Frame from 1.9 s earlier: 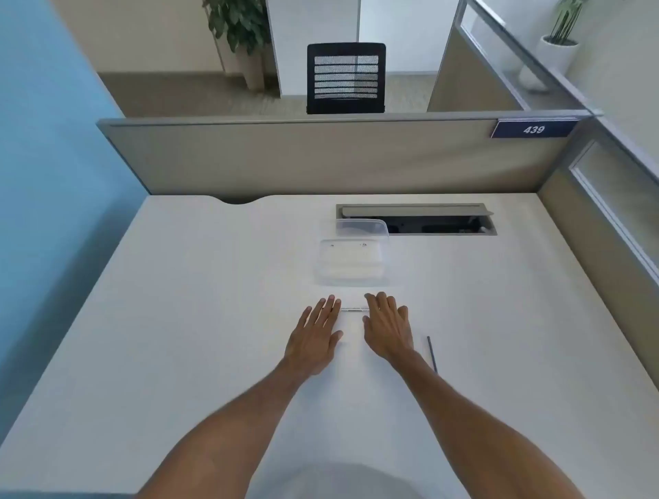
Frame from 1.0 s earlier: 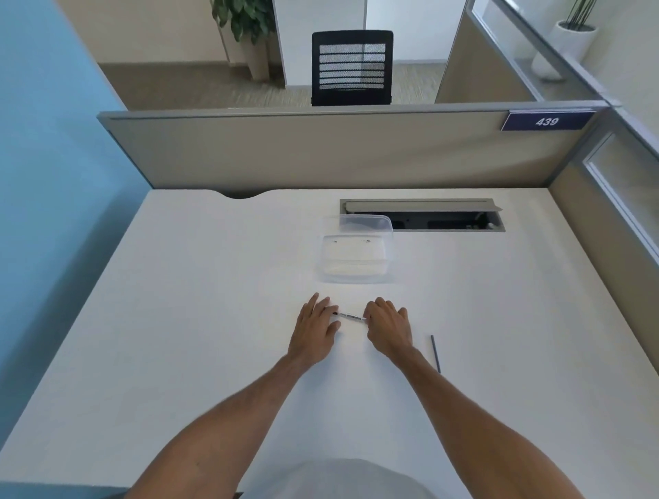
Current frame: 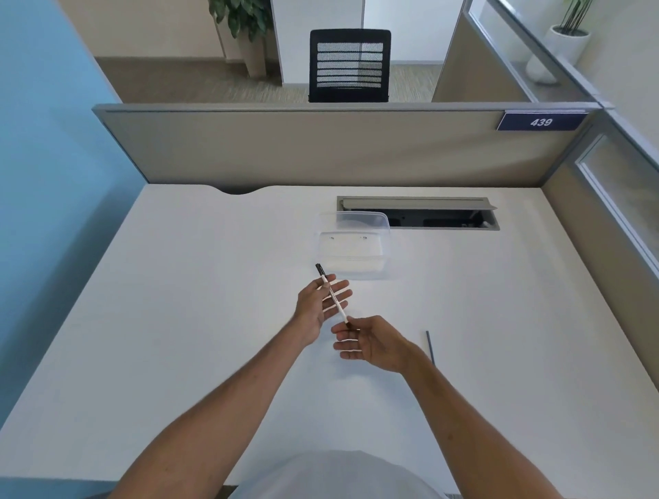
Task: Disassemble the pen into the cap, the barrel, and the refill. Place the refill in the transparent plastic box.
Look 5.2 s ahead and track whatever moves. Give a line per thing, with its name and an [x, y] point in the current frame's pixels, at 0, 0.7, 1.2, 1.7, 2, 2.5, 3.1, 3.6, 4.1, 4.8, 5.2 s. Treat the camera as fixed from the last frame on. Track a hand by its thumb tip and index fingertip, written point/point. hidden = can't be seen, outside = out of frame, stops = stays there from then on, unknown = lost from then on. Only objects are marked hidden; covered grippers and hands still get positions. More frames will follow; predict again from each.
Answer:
white pen barrel with black tip: [333, 293] [328, 288] [324, 293] [328, 296] [325, 297] [318, 299] [310, 305] [309, 306] [311, 307] [320, 299] [329, 305]
short black pen cap: [349, 325] hidden hidden [342, 325] [342, 325] [342, 324] [343, 322] [387, 311] stops
left hand: [330, 287]/[337, 283] [331, 289]/[338, 289] [328, 290]/[334, 288] [331, 299]/[342, 299] [332, 298]/[338, 298] [323, 301]/[327, 299] [312, 305]/[316, 301] [311, 311]/[314, 308] [311, 313]/[312, 308] [322, 298]/[323, 301] [326, 312]/[331, 317]
right hand: [348, 324]/[333, 333] [344, 314]/[339, 331] [340, 318]/[333, 338] [345, 324]/[330, 335] [344, 319]/[333, 336] [349, 327]/[342, 342] [355, 327]/[351, 329] [392, 316]/[395, 316] [391, 315]/[396, 315] [388, 314]/[388, 318] [393, 316]/[392, 320]

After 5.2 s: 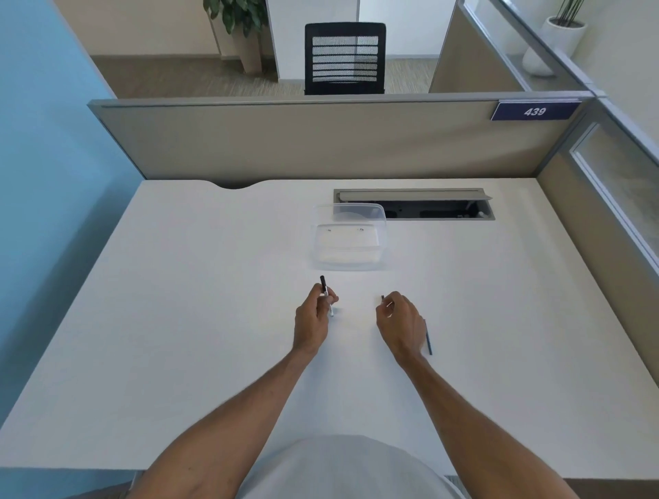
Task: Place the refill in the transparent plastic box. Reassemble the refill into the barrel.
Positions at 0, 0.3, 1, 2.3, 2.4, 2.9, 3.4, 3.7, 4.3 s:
white pen barrel with black tip: [326, 294] [310, 288] [279, 287] [294, 283] [293, 279] [297, 276] [310, 283] [321, 298] [345, 306]
thin dark pen refill: hidden [331, 316] [331, 314] [334, 229] [336, 224] [319, 238] stops
left hand: [324, 301]/[329, 306] [313, 288]/[316, 287] [280, 285]/[285, 282] [294, 284]/[300, 283] [293, 281]/[299, 280] [296, 277]/[302, 277] [307, 287]/[313, 284] [323, 297]/[327, 294] [348, 307]/[352, 305]
right hand: [390, 304]/[389, 308] [390, 305]/[389, 310] [357, 309]/[352, 309] [342, 226]/[338, 229] [345, 222]/[340, 228] [346, 219]/[344, 225] [372, 239]/[368, 244] [404, 293]/[399, 296] [432, 328]/[440, 329]

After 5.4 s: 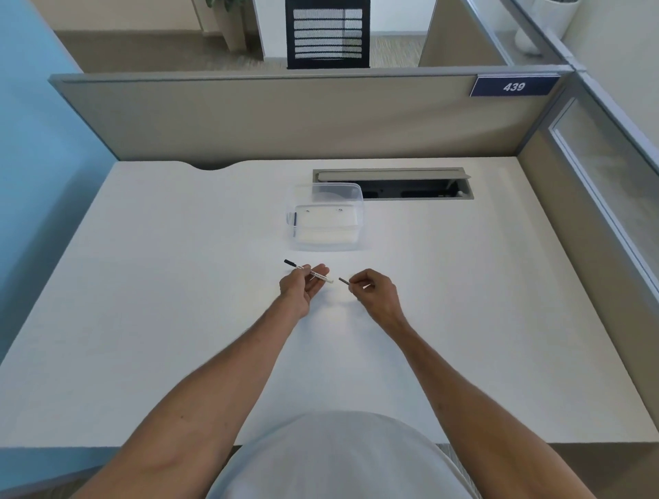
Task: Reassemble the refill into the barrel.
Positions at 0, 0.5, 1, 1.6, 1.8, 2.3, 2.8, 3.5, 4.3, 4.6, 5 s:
short black pen cap: hidden hidden hidden hidden hidden hidden hidden [361, 283] [344, 272] [332, 270] [329, 277]
thin dark pen refill: [352, 285] [341, 284] [342, 285] [341, 281] [337, 272] [323, 262] hidden hidden hidden hidden hidden
right hand: [355, 287]/[353, 287] [346, 287]/[344, 287] [347, 287]/[345, 287] [342, 283]/[344, 282] [336, 277]/[333, 273] [332, 271]/[329, 256] [368, 281]/[352, 267] [368, 290]/[372, 287] [355, 281]/[354, 275] [344, 278]/[342, 275] [344, 283]/[339, 282]

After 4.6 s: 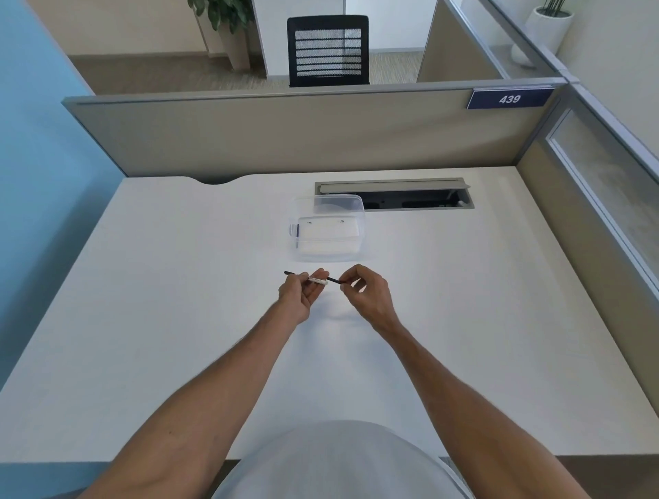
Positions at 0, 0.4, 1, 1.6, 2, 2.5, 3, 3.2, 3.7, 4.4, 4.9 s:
white pen barrel with black tip: [307, 278] [307, 279] [306, 277] [304, 275] [303, 277] [303, 276] [309, 277] [314, 278] [348, 282] [379, 280] [383, 283]
short black pen cap: [335, 281] [331, 288] [335, 284] [334, 286] [335, 286] [335, 288] [338, 286] [350, 280] [378, 265] [402, 262] [407, 268]
left hand: [310, 279]/[311, 273] [311, 280]/[312, 275] [310, 279]/[309, 274] [308, 278]/[308, 272] [305, 279]/[306, 273] [307, 279]/[308, 273] [313, 281]/[311, 275] [318, 281]/[317, 277] [327, 293]/[332, 294] [353, 292]/[358, 297] [357, 300]/[363, 303]
right hand: [347, 288]/[345, 286] [346, 294]/[341, 293] [349, 292]/[344, 291] [346, 292]/[343, 290] [347, 289]/[344, 285] [349, 292]/[345, 282] [338, 293]/[337, 285] [341, 286]/[342, 284] [373, 273]/[370, 278] [408, 253]/[392, 283] [398, 262]/[399, 284]

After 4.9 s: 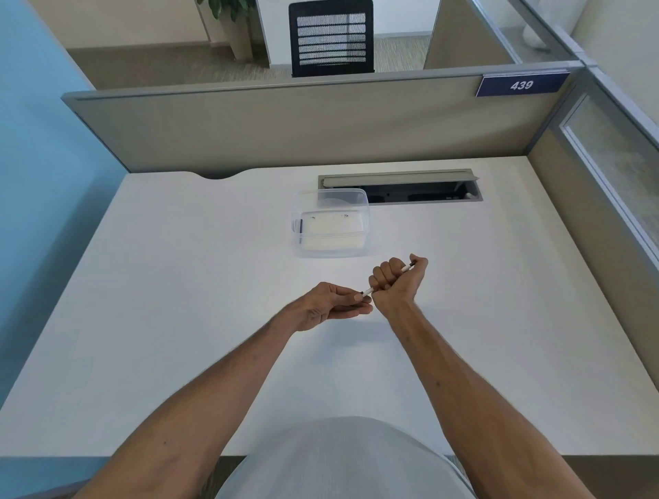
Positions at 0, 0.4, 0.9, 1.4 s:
white pen barrel with black tip: [387, 280] [379, 279] [338, 281] [336, 282]
left hand: [361, 298]/[367, 300] [357, 295]/[363, 299] [314, 289]/[320, 283] [312, 282]/[314, 277]
right hand: [403, 258]/[404, 281] [404, 250]/[391, 273] [371, 280]/[368, 278] [365, 278]/[363, 277]

